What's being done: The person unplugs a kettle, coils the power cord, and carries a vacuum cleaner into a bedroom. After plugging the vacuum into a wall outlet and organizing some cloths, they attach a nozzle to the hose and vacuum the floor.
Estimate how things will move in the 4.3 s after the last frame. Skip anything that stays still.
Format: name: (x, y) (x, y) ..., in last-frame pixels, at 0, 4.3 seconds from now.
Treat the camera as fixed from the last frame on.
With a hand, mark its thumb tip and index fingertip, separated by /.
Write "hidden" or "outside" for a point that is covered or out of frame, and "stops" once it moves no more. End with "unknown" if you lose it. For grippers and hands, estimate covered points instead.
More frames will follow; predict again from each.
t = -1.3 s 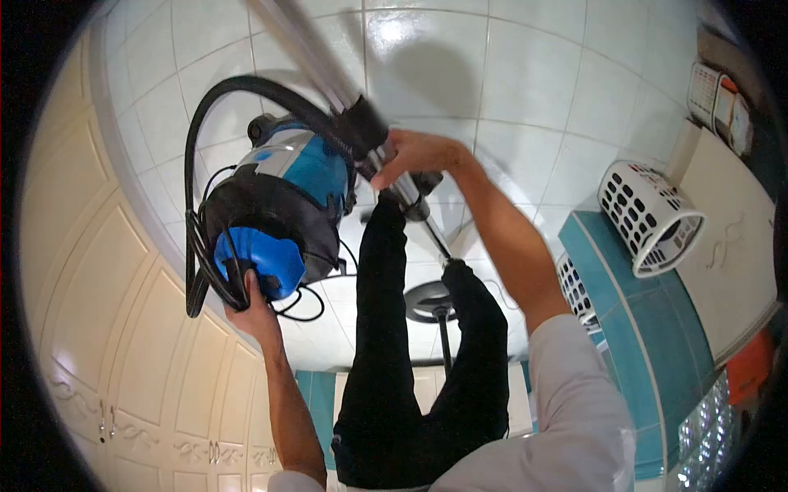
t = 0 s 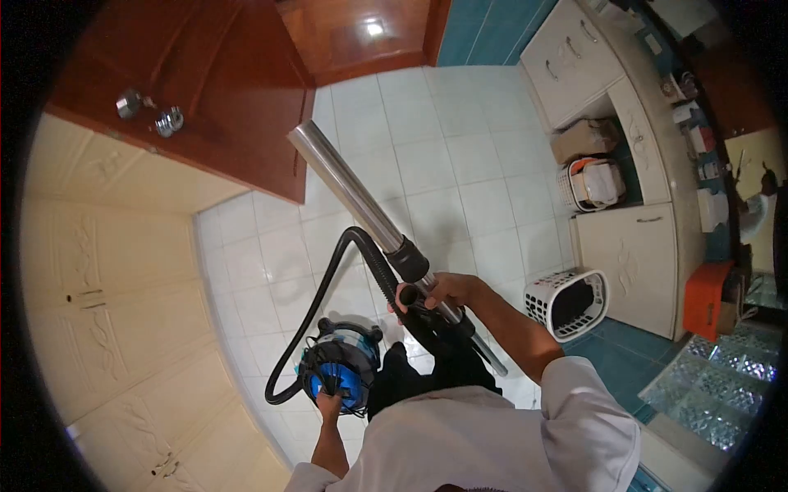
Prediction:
metal vacuum wand with hose: (406, 261) outside
right hand: (432, 306)/(405, 304) outside

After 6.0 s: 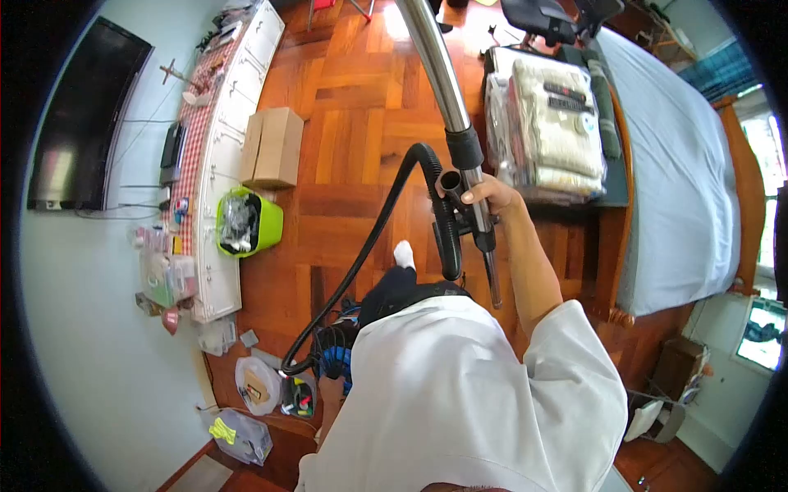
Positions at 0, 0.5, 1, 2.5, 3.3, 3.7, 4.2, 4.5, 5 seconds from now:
blue and black vacuum cleaner: (335, 351) (300, 208) (314, 105) (391, 42) stops
metal vacuum wand with hose: (464, 150) (438, 72) (419, 52) (511, 50) (491, 44) (485, 44) (489, 36) (485, 31) (469, 33)
black power cord: hidden (285, 191) (293, 83) (378, 24) (367, 17) outside (347, 27) (340, 52) (353, 68)
left hand: (342, 375)/(336, 370) (288, 210)/(281, 203) (295, 94)/(291, 96) (389, 27)/(386, 29) (370, 17)/(361, 19) outside/(358, 0) (348, 21)/(332, 26) (332, 43)/(316, 51) (337, 63)/(327, 64)
right hand: (468, 202)/(444, 192) (439, 27)/(423, 30) outside outside outside outside outside outside outside/(429, 4)

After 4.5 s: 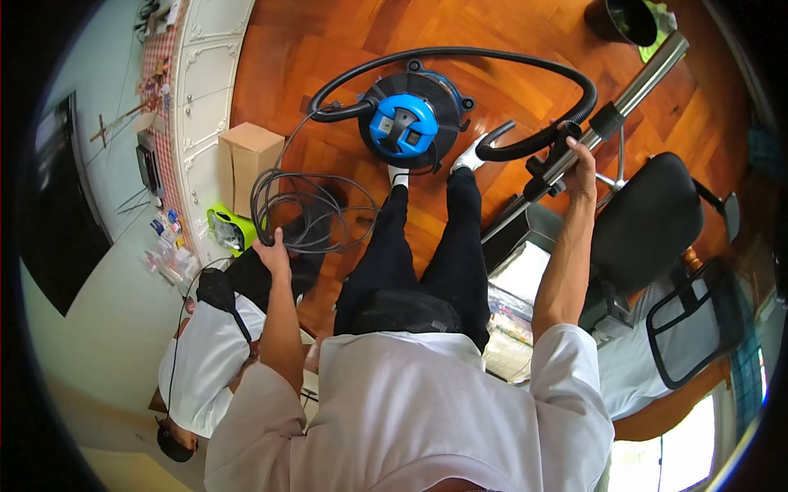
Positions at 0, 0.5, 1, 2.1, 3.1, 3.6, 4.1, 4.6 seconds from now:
metal vacuum wand with hose: (597, 129) (578, 101) (566, 72) (549, 129) (489, 133) stops
black power cord: (295, 212) (332, 162) (344, 162) (339, 151) (374, 157) (358, 177) outside outside
left hand: (278, 226)/(261, 229) (311, 146)/(299, 138) (344, 136)/(336, 133) (305, 145)/(307, 145) (234, 50)/(240, 52) outside outside outside
right hand: (569, 134)/(560, 122) (511, 108)/(509, 107) (484, 72)/(488, 77) (506, 107)/(516, 106) (505, 194)/(507, 189) (556, 251)/(552, 251) (663, 88)/(658, 92) (693, 50)/(693, 57)

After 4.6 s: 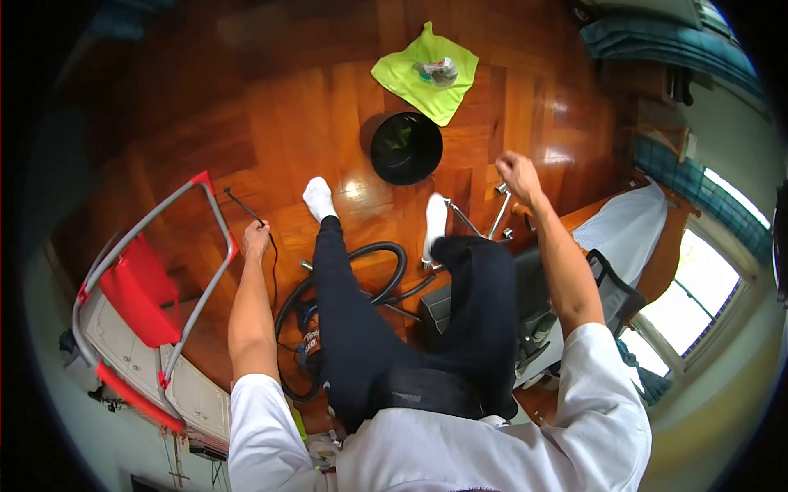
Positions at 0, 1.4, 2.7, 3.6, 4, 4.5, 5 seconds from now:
black power cord: (261, 228) (309, 372) stops
lime green cloth: (426, 76) (256, 112) (456, 452) (526, 405) (490, 421) (461, 442) (443, 457)
gray rag bundle with blue and red parts: (438, 71) (517, 128) outside outside (416, 467) (417, 469) (392, 476)
left hand: (266, 221)/(265, 221) (276, 151)/(264, 155) outside (540, 451)/(540, 445) (504, 452)/(502, 447) (476, 470)/(474, 465) (446, 483)/(447, 479)
right hand: (497, 159)/(500, 159) (530, 129)/(537, 118) outside outside (416, 473)/(409, 472) (415, 473)/(409, 472) (391, 479)/(385, 479)

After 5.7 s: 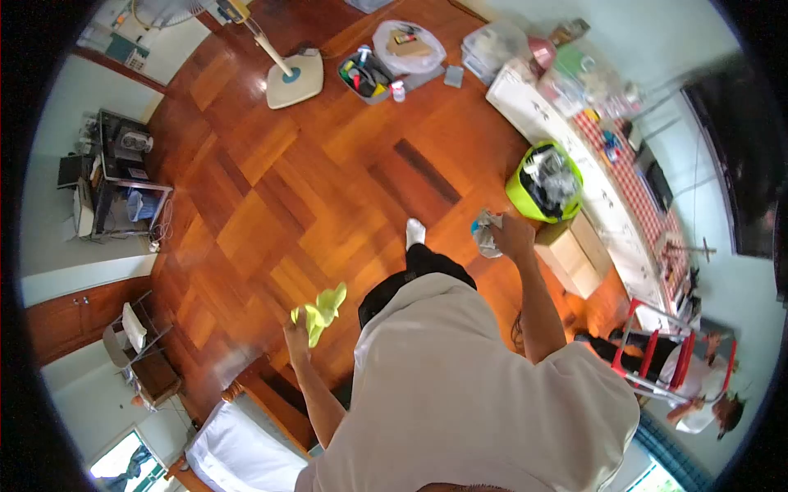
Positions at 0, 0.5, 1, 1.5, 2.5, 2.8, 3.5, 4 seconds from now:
lime green cloth: (320, 312) (246, 123) outside outside outside (416, 8) (401, 7) (398, 7)
gray rag bundle with blue and red parts: (488, 232) (411, 86) (408, 46) outside outside (418, 5) (414, 3) (401, 2)
left hand: (301, 303)/(307, 312) (234, 123)/(247, 125) outside outside (397, 6)/(390, 7) (410, 12)/(412, 11) (401, 22)/(406, 17) (392, 19)/(396, 16)
right hand: (494, 223)/(502, 219) (417, 74)/(429, 73) (411, 30)/(425, 35) outside outside outside/(423, 1) outside outside

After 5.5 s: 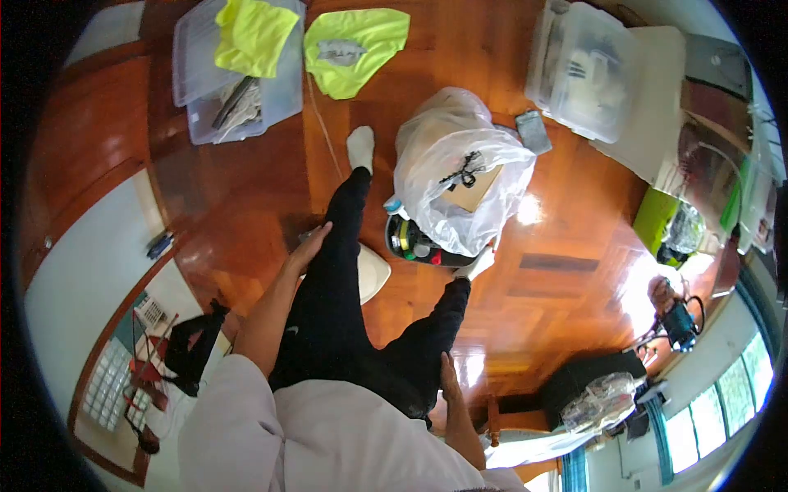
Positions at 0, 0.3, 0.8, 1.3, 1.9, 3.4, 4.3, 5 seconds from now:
lime green cloth: (353, 49) (353, 49) (353, 49) (331, 75) (363, 53) (346, 54) (354, 60) (353, 49)
gray rag bundle with blue and red parts: (340, 52) (340, 52) (340, 52) (358, 49) (400, 89) (355, 48) (352, 49) (354, 41)
left hand: (326, 216)/(329, 226) (334, 207)/(327, 204) (336, 105)/(338, 112) (321, 88)/(325, 91) (327, 43)/(329, 46) (334, 62)/(329, 53) (346, 60)/(336, 51) (336, 118)/(334, 118)
right hand: (443, 349)/(443, 349) (443, 341)/(443, 343) (338, 61)/(344, 45) (352, 46)/(361, 38) (395, 95)/(407, 79) (347, 37)/(356, 29) (343, 40)/(349, 24) (369, 117)/(380, 128)

